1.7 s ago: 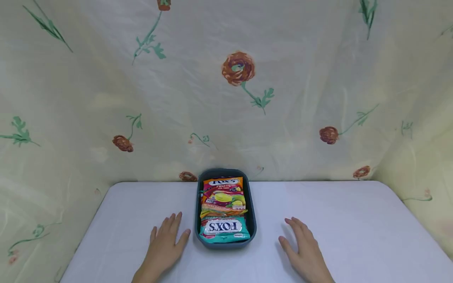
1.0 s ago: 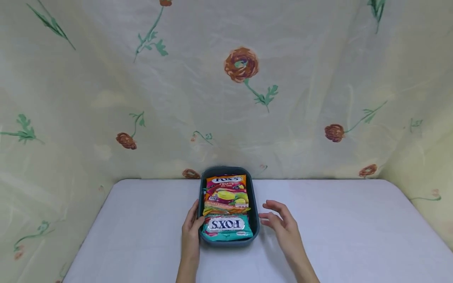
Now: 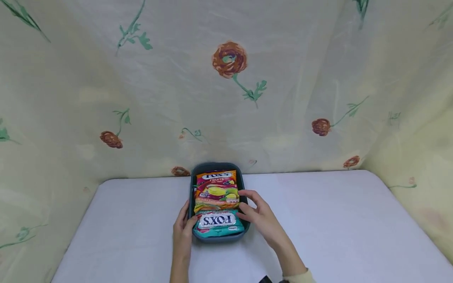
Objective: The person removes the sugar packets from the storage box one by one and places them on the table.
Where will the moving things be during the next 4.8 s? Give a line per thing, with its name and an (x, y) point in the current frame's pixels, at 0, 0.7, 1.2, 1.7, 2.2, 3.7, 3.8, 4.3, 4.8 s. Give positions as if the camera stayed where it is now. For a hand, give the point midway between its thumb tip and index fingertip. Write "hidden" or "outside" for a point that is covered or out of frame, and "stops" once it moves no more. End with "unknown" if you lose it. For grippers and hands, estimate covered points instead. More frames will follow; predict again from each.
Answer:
orange Fox's Fruits candy packet: (217, 190) (215, 190) (213, 191) (215, 188) (221, 191) (235, 190) (237, 189) (248, 186) (257, 184)
right hand: (247, 193) (239, 185) (233, 186) (237, 184) (245, 186) (261, 183) (263, 182) (274, 180) (282, 179)

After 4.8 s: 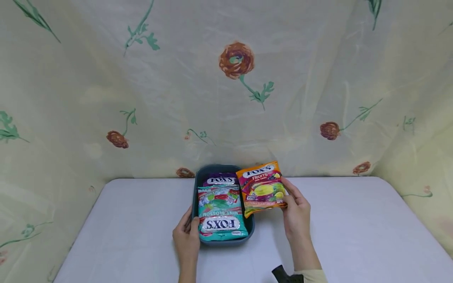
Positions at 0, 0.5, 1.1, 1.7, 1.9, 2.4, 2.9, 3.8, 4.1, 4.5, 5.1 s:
orange Fox's Fruits candy packet: (262, 188) (268, 187) (271, 186) (270, 190) (270, 191) (268, 193) stops
right hand: (288, 183) (294, 182) (296, 182) (293, 185) (292, 186) (292, 189) (291, 192) (287, 194) (288, 194) (289, 191) (294, 189)

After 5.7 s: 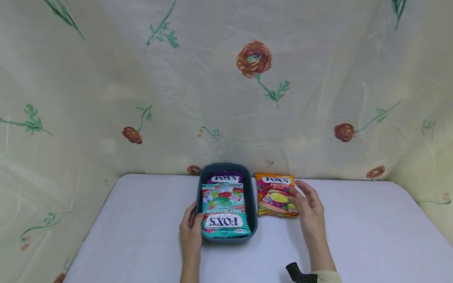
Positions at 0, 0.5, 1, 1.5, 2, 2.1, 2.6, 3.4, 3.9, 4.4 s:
teal Fox's Mint Blossom candy packet: (224, 210) (224, 210) (224, 210) (224, 210) (224, 210) (224, 210) (223, 209) (222, 206) (223, 206) (234, 201)
right hand: (300, 182) (281, 181) (264, 185) (249, 192) (247, 193) (247, 193) (247, 195) (242, 200) (244, 199) (260, 191)

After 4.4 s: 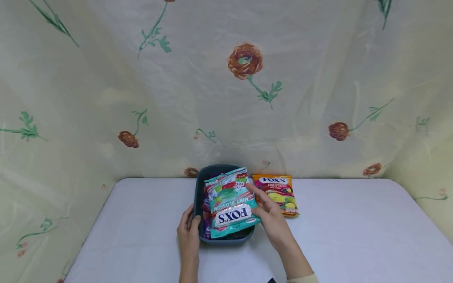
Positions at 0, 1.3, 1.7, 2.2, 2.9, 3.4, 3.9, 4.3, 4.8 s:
teal Fox's Mint Blossom candy packet: (231, 202) (260, 185) (262, 184) (265, 184) (271, 183) (278, 184) (285, 185) (290, 185) (297, 187)
right hand: (256, 192) (285, 181) (287, 180) (290, 179) (295, 178) (303, 178) (309, 179) (314, 179) (319, 181)

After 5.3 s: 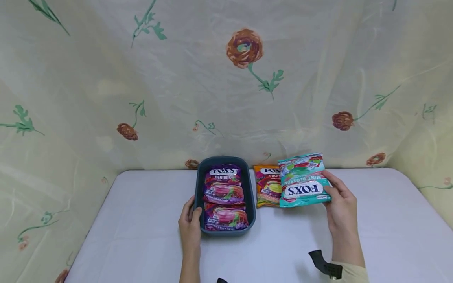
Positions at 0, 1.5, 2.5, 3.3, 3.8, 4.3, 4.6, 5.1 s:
teal Fox's Mint Blossom candy packet: (304, 180) (319, 184) (318, 187) stops
right hand: (326, 174) (341, 176) (342, 185) (347, 190) (346, 197) (316, 196) (300, 197) (286, 193)

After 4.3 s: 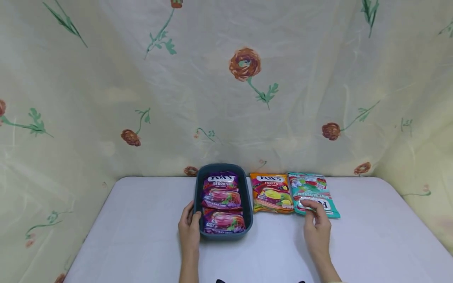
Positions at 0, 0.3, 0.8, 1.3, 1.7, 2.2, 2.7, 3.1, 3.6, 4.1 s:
right hand: (309, 201) (294, 201) (281, 198) (269, 193) (260, 192) (256, 191) (252, 189) (247, 186) (240, 186) (239, 183)

